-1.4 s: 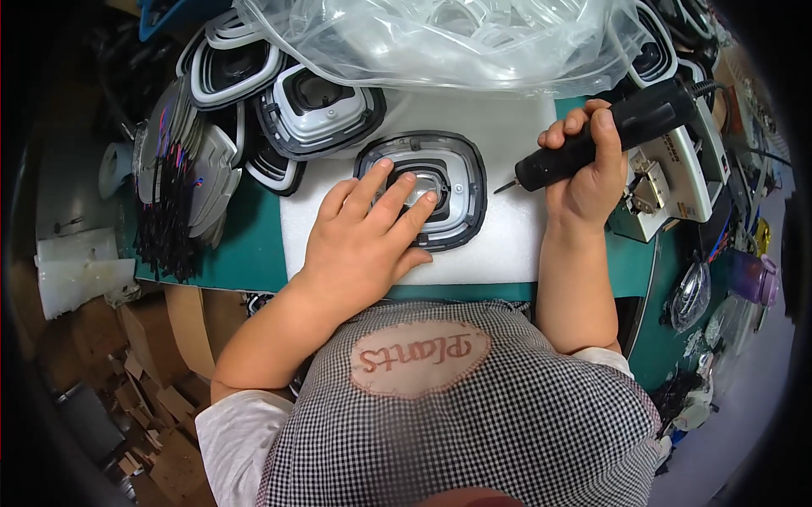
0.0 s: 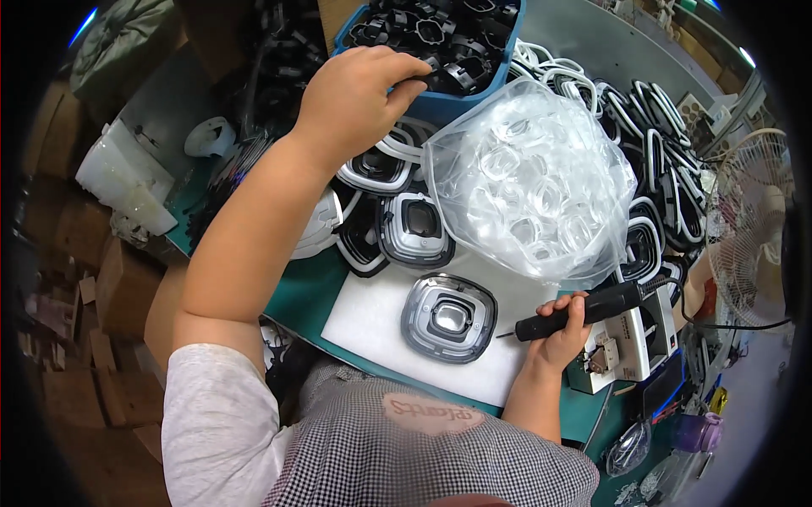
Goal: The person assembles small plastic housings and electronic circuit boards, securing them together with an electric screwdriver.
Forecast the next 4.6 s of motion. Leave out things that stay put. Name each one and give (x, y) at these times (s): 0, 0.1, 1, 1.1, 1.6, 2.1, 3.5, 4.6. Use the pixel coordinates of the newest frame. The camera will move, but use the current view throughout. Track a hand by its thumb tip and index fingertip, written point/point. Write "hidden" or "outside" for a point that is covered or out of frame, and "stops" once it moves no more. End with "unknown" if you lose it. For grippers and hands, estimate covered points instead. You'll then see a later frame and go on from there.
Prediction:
black electric screwdriver: (580, 312) (581, 309) (583, 310) (587, 309) (581, 312) (568, 300) (560, 301) (560, 301)
small black plastic retaining ring: hidden (428, 58) (446, 221) (457, 293) (454, 316) (443, 312) (452, 315) (448, 319)
left hand: (416, 83)/(418, 64) (427, 70)/(431, 54) (418, 242)/(434, 219) (431, 307)/(442, 293) (436, 335)/(437, 325) (425, 327)/(439, 298) (439, 332)/(453, 303) (438, 336)/(445, 309)
right hand: (580, 298)/(578, 294) (580, 298)/(578, 292) (577, 294)/(576, 293) (587, 294)/(583, 291) (583, 296)/(578, 292) (554, 289)/(559, 285) (452, 337)/(467, 306) (450, 338)/(461, 309)

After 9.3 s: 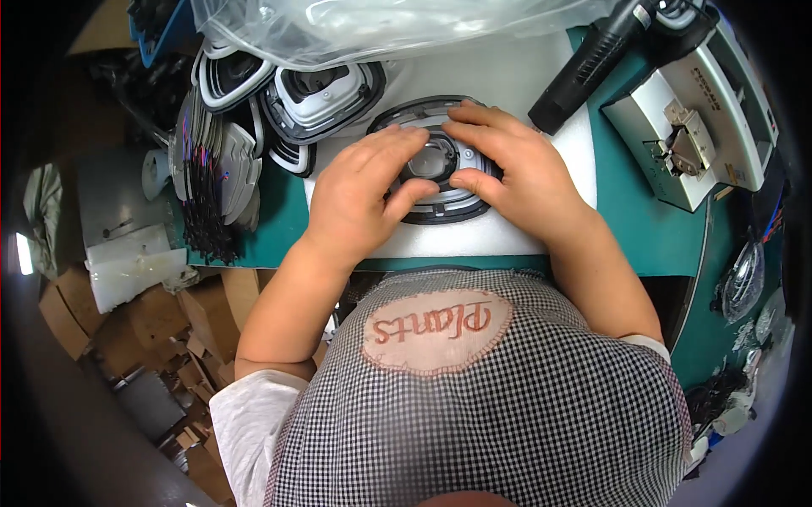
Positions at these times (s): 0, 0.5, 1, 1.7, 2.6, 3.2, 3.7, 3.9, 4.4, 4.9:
black electric screwdriver: (586, 70) (586, 70) (595, 67) (674, 72) (669, 117) (662, 108) (666, 96) (662, 96) (680, 122) hidden
small black plastic retaining ring: (431, 160) (433, 159) (436, 160) (449, 159) (430, 159) stops
white circuit board with wires: hidden hidden hidden (163, 152) (163, 152) (163, 152) (213, 102) (219, 92) (185, 102) (85, 244)
left hand: (431, 189)/(423, 143) (429, 189)/(422, 136) (439, 189)/(427, 137) (457, 184)/(444, 134) (169, 38)/(148, 28) (122, 215)/(118, 212) (190, 122)/(168, 130) (219, 104)/(178, 111) (178, 106)/(146, 102) (60, 296)/(59, 192)
right hand: (461, 177)/(454, 126) (457, 177)/(450, 131) (529, 139)/(540, 110) (583, 108)/(612, 77) (629, 105)/(639, 68) (627, 100)/(623, 62) (630, 78)/(629, 52) (624, 82)/(628, 54) (637, 103)/(655, 71) unknown

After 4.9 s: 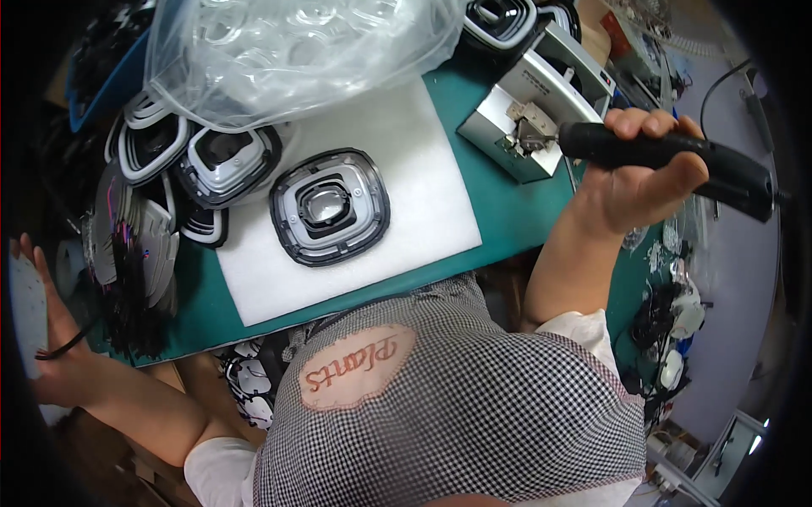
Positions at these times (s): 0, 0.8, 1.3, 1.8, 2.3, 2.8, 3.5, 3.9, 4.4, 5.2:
black electric screwdriver: (666, 158) (627, 148) (628, 158) (624, 148) (587, 134) (512, 158) (441, 140) (412, 128) (389, 127) (640, 149)
black and gray plastic housing with lens: (329, 207) (329, 207) (329, 207) (329, 207) (329, 207) (329, 207) (341, 200) (342, 197) (335, 201) (370, 205)
white circuit board with wires: hidden (88, 266) (205, 256) (232, 247) (259, 239) (303, 217) (336, 208) (338, 206) (334, 208) (365, 205)
right hand: (702, 187)/(680, 115) (674, 195)/(631, 106) (680, 252)/(641, 110) (671, 214)/(625, 108) (677, 200)/(579, 87) (658, 253)/(526, 95) (605, 240)/(437, 67) (558, 204)/(386, 66) (504, 196)/(347, 92) (689, 207)/(640, 110)

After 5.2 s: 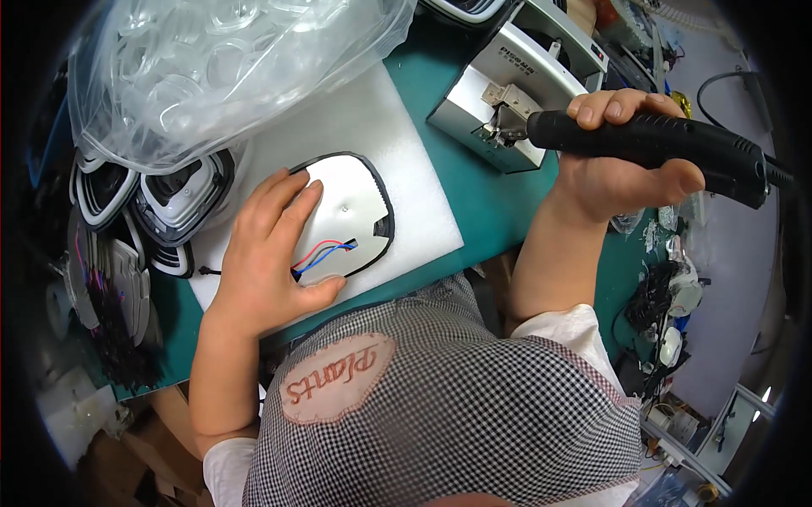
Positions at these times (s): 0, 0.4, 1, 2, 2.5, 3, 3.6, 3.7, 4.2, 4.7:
black electric screwdriver: (650, 143) (639, 131) (607, 139) (492, 208) (444, 226) (359, 214) (350, 206) (354, 204) (369, 188) (311, 215)
black and gray plastic housing with lens: (337, 215) (336, 216) (330, 223) (273, 250) (300, 232) (321, 220) (318, 222) (319, 221) (319, 219) (309, 227)
white circuit board with wires: (332, 217) (332, 217) (324, 221) (280, 239) (305, 229) (325, 221) (325, 223) (326, 221) (327, 219) (321, 225)
left hand: (326, 278)/(319, 187) (325, 274)/(318, 185) (331, 275)/(308, 180) (323, 278)/(336, 278) (315, 261)/(255, 173) (337, 271)/(283, 173) (335, 271)/(283, 176) (333, 273)/(285, 172) (331, 268)/(287, 168) (332, 266)/(285, 170)
right hand: (704, 217)/(650, 96) (691, 173)/(622, 66) (712, 235)/(614, 77) (700, 319)/(569, 107) (640, 391)/(478, 157) (545, 362)/(292, 145) (530, 383)/(283, 163) (534, 376)/(290, 158) (584, 307)/(308, 87) (454, 352)/(247, 172)

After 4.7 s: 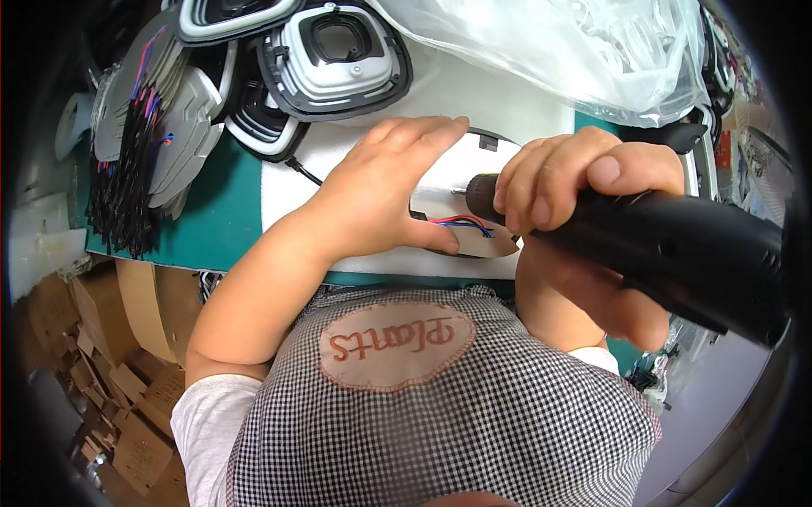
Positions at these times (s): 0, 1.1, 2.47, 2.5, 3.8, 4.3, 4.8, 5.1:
black electric screwdriver: (628, 238) (671, 250) (634, 166) (635, 166) (610, 162) (601, 153) (624, 136) (603, 154)
black and gray plastic housing with lens: (464, 193) (458, 197) (189, 369) (189, 369) hidden hidden hidden hidden
black and gray plastic housing: hidden hidden hidden hidden (719, 62) hidden (587, 149) (417, 208)
left hand: (445, 236)/(462, 122) (444, 249)/(452, 116) (172, 311)/(149, 327) (163, 310)/(142, 324) (706, 45)/(714, 50) unknown
right hand: (638, 378)/(616, 164) (713, 343)/(708, 211) (699, 193)/(655, 131) (695, 189)/(650, 127) (603, 152)/(587, 136) (591, 144)/(582, 129) (602, 134)/(595, 123) (605, 138)/(594, 125)

